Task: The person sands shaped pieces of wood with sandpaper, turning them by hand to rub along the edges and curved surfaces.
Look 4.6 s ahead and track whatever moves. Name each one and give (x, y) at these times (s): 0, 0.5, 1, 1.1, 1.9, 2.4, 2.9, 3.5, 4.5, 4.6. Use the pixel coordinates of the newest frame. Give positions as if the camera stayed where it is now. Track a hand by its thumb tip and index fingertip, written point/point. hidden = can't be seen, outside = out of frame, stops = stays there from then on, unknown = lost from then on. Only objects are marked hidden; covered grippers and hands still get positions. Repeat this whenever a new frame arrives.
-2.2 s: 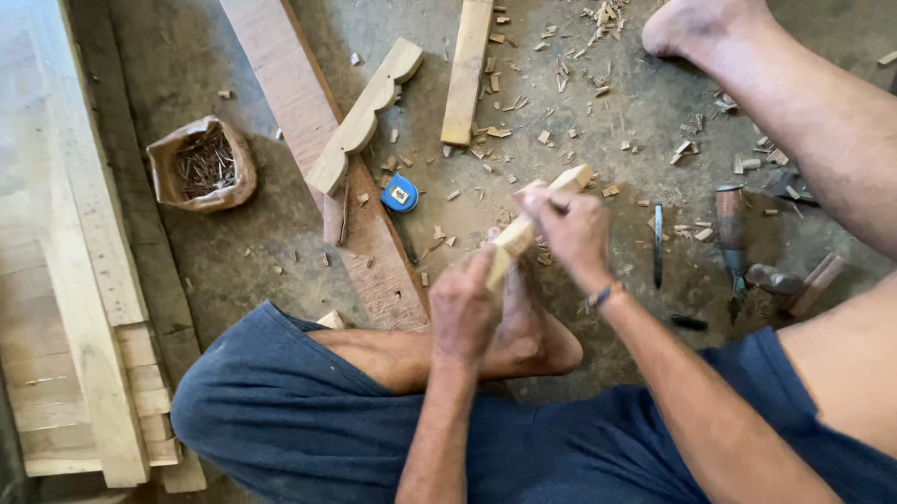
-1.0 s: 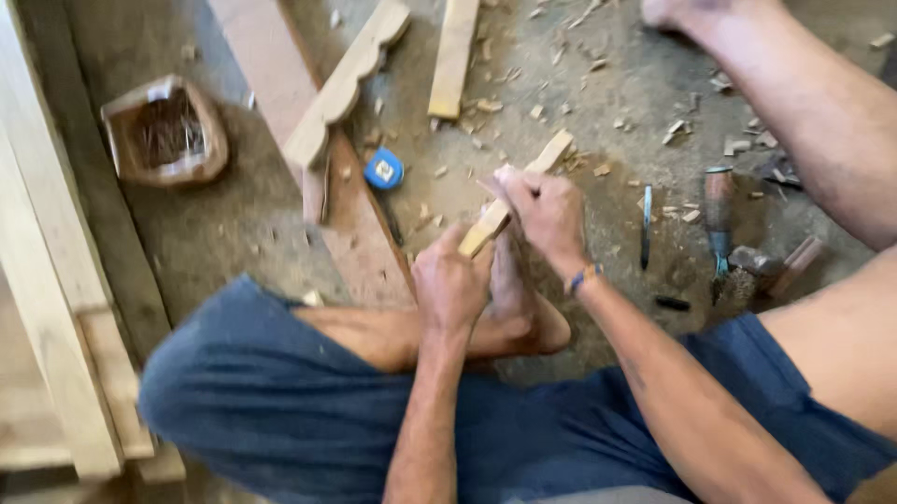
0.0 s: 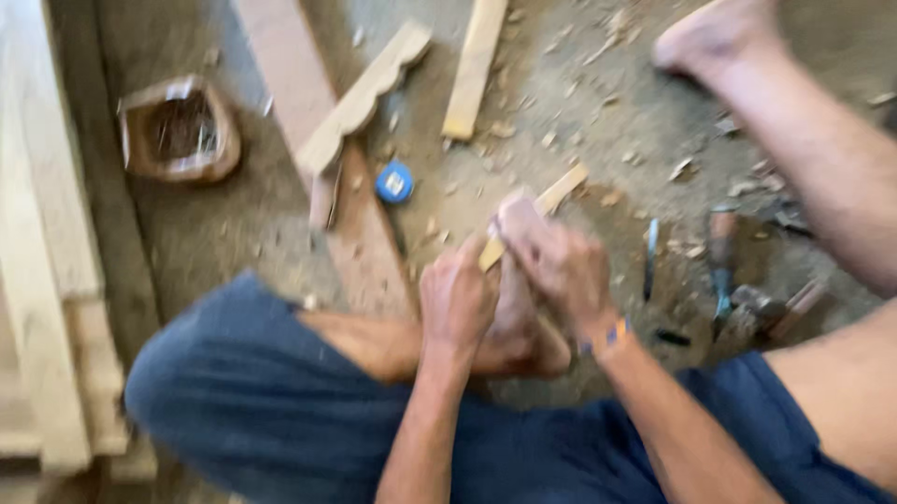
scalloped wooden strip: (526, 218) (520, 210) (516, 197) (521, 216) (509, 220) (527, 221) (529, 224) (505, 214) (526, 217) (521, 224)
folded piece of sandpaper: (519, 217) (520, 208) (510, 196) (518, 222) (531, 173) (519, 205) (516, 226) (595, 169) (553, 197) (549, 200)
left hand: (495, 250)/(483, 227) (497, 236)/(478, 222) (498, 252)/(476, 236) (496, 235)/(474, 222) (487, 233)/(467, 223) (513, 255)/(491, 240) (500, 244)/(486, 231) (481, 241)/(457, 229) (503, 243)/(490, 235) (495, 248)/(483, 242)
right hand: (502, 231)/(503, 215) (500, 210)/(503, 200) (511, 199)/(512, 203) (506, 211)/(507, 196) (532, 169)/(547, 130) (547, 237)/(512, 186) (546, 265)/(506, 220) (604, 194)/(592, 136) (537, 200)/(548, 210) (532, 210)/(536, 201)

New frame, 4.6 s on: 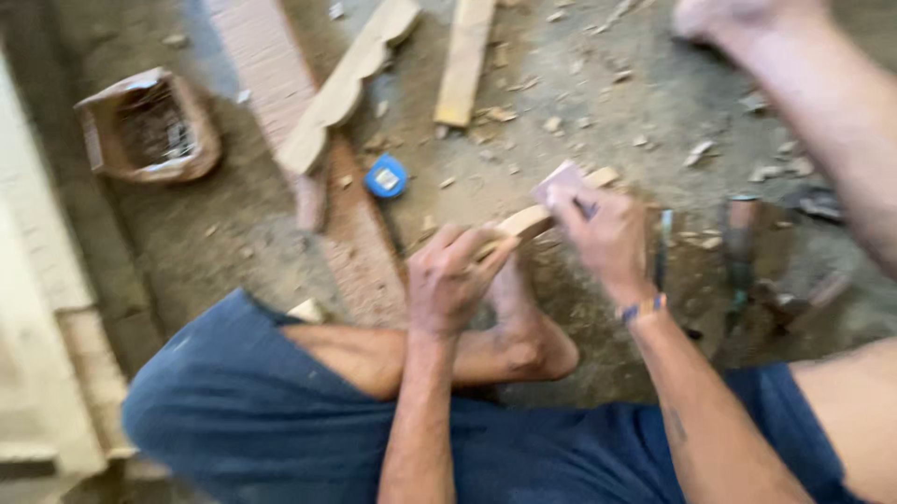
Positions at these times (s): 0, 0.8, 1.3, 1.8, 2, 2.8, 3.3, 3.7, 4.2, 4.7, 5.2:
scalloped wooden strip: (535, 217) (469, 218) (471, 209) (474, 214) (469, 208) (472, 210) (470, 206) (473, 216) (473, 210) (469, 203) (464, 208)
folded piece of sandpaper: (563, 188) (512, 186) (508, 171) (499, 172) (497, 180) (501, 187) (503, 189) (487, 176) (513, 181) (505, 184) (500, 187)
left hand: (506, 242)/(494, 236) (412, 191)/(408, 219) (414, 197)/(413, 226) (417, 216)/(416, 240) (403, 199)/(406, 220) (399, 189)/(399, 212) (398, 196)/(401, 217) (415, 212)/(415, 233) (395, 194)/(398, 214) (393, 194)/(397, 213) (388, 179)/(391, 206)
right hand: (545, 199)/(549, 188) (501, 198)/(503, 179) (494, 185)/(504, 187) (496, 187)/(515, 203) (496, 218)/(502, 208) (491, 183)/(500, 175) (496, 188)/(512, 173) (491, 183)/(498, 178) (512, 170)/(521, 138) (493, 174)/(501, 180) (493, 156)/(498, 172)

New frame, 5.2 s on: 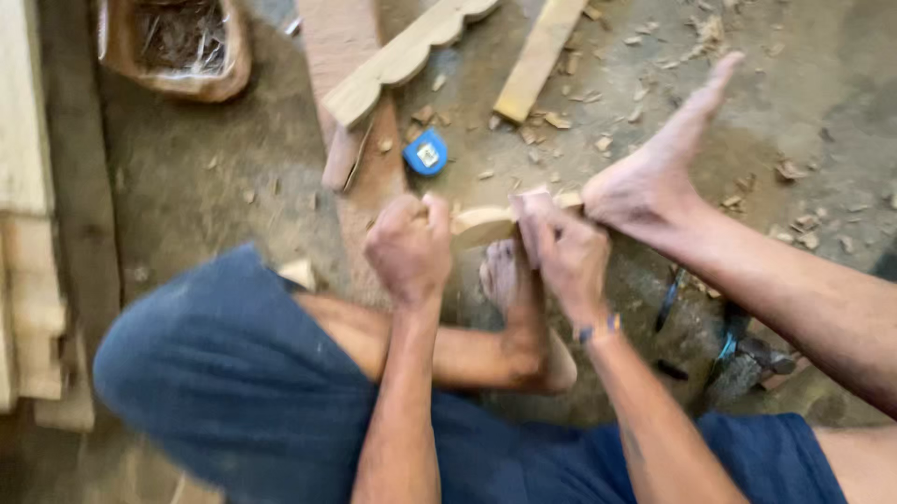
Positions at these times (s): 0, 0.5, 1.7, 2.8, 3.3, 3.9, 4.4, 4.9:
scalloped wooden strip: (499, 220) (503, 226) (501, 240) (501, 222) (497, 230) (502, 230) (505, 215) (507, 222)
folded piece of sandpaper: (533, 207) (581, 197) (534, 235) (524, 202) (528, 215) (522, 203) (529, 205) (530, 221)
left hand: (430, 173)/(425, 200) (437, 185)/(421, 197) (441, 188)/(435, 214) (456, 217)/(445, 237) (450, 209)/(441, 234) (442, 210)/(435, 237) (431, 206)/(425, 229) (432, 200)/(428, 219)
right hand: (538, 176)/(531, 192) (582, 199)/(585, 169) (555, 202)/(530, 161) (546, 233)/(509, 203) (546, 237)/(517, 208) (548, 235)/(519, 187) (540, 240)/(525, 191) (537, 250)/(519, 201)

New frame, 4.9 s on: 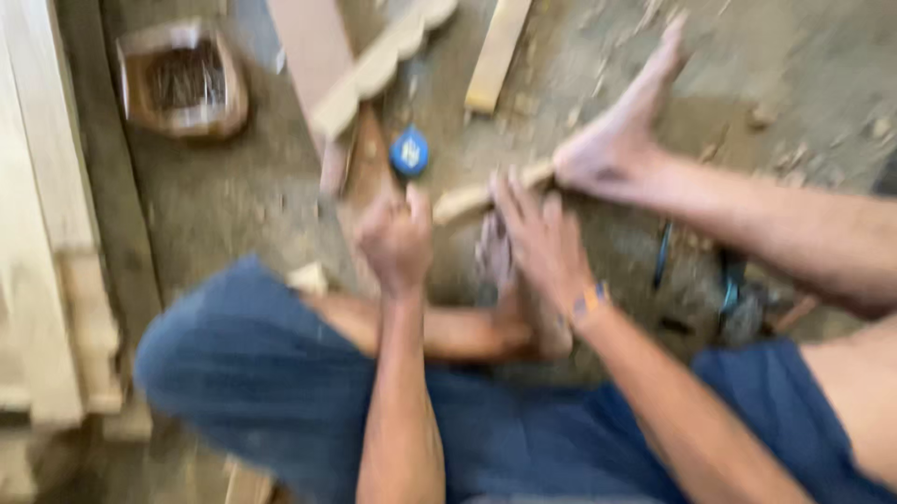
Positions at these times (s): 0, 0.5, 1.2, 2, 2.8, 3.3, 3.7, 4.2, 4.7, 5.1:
scalloped wooden strip: (479, 196) (470, 190) (465, 193) (464, 179) (472, 184) (468, 186) (473, 187) (462, 187) (458, 195) (463, 201)
folded piece of sandpaper: (505, 193) (534, 175) (499, 178) (497, 159) (497, 158) (485, 143) (552, 147) (490, 165) (497, 183) (468, 196)
left hand: (406, 186)/(405, 204) (397, 180)/(396, 206) (403, 178)/(400, 202) (407, 174)/(403, 197) (411, 179)/(408, 201) (413, 188)/(408, 210) (402, 183)/(401, 208) (405, 182)/(401, 206) (395, 177)/(399, 191) (414, 186)/(394, 160)
right hand: (516, 220)/(491, 175) (540, 182)/(535, 147) (496, 166)/(497, 165) (494, 155)/(502, 157) (490, 169)/(496, 167) (475, 161)/(488, 173) (542, 147)/(559, 121) (485, 163)/(481, 146) (499, 189)/(508, 152) (448, 184)/(458, 145)

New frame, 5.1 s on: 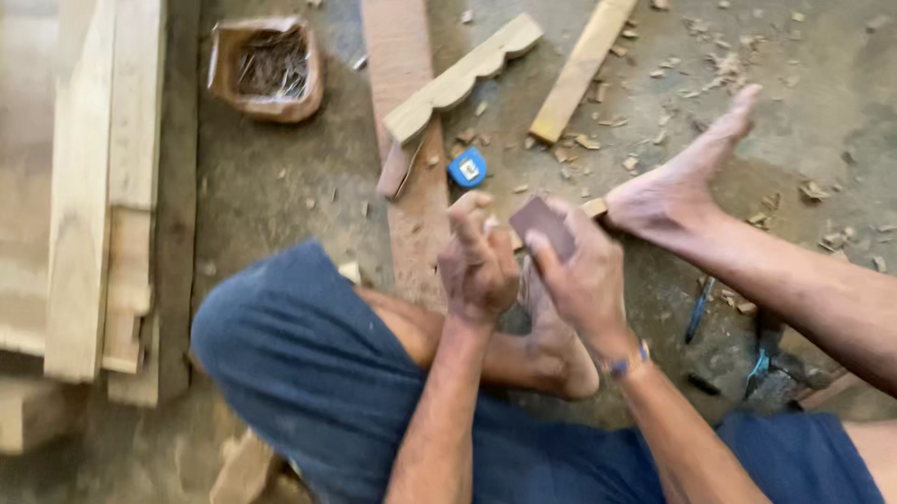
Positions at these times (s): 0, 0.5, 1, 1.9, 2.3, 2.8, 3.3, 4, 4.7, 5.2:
scalloped wooden strip: (540, 230) (553, 219) (554, 216) (551, 209) (556, 217) (562, 216) (539, 230) (558, 216) (569, 216) (555, 217)
folded piece of sandpaper: (541, 225) (595, 215) (551, 204) (529, 185) (547, 212) (542, 194) (525, 219) (578, 246) (550, 214) (574, 202)
left hand: (491, 208)/(478, 181) (499, 196)/(492, 203) (496, 195)/(492, 222) (494, 196)/(493, 218) (494, 193)/(499, 216) (497, 199)/(500, 217) (500, 222)/(505, 213) (491, 190)/(501, 205) (529, 213)/(520, 229) (521, 220)/(509, 234)
right hand: (524, 211)/(539, 175) (590, 221)/(591, 203) (549, 203)/(545, 199) (516, 211)/(517, 211) (549, 217)/(545, 227) (536, 208)/(550, 234) (518, 208)/(535, 221) (590, 221)/(592, 245) (572, 243)/(535, 199) (575, 213)/(558, 187)

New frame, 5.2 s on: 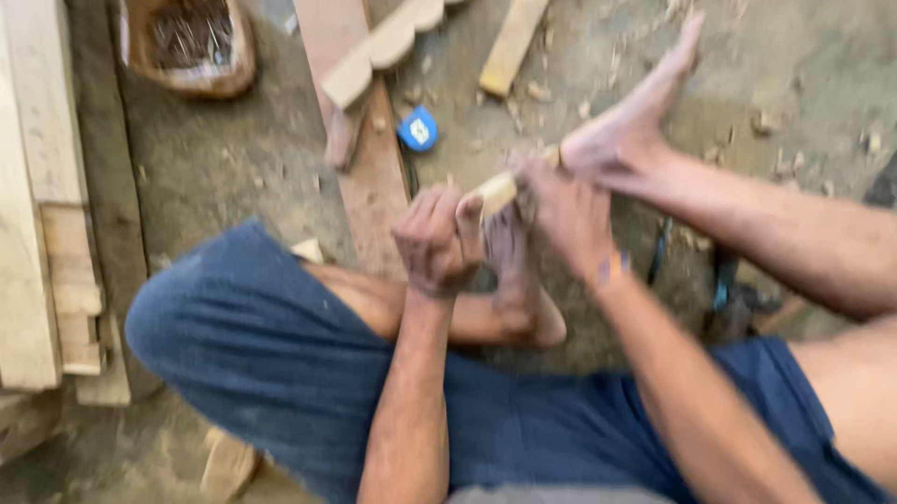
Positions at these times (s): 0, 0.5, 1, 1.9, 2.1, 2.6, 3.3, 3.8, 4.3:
folded piece of sandpaper: (527, 174) (570, 146) (536, 167) (532, 189) (532, 175) (547, 184) (593, 158) (556, 172) (608, 154)
left hand: (469, 192)/(460, 208) (467, 188)/(440, 205) (458, 208)/(448, 200) (482, 211)/(468, 204) (489, 214)/(475, 209) (481, 210)/(465, 206) (463, 192)/(446, 192) (454, 176)/(440, 184) (436, 173)/(428, 181)
right hand: (528, 184)/(510, 159) (590, 155)/(573, 114) (549, 201)/(532, 160) (552, 228)/(529, 177) (551, 199)/(526, 158) (568, 215)/(540, 166) (598, 160)/(597, 156) (558, 178)/(559, 162) (609, 161)/(615, 161)

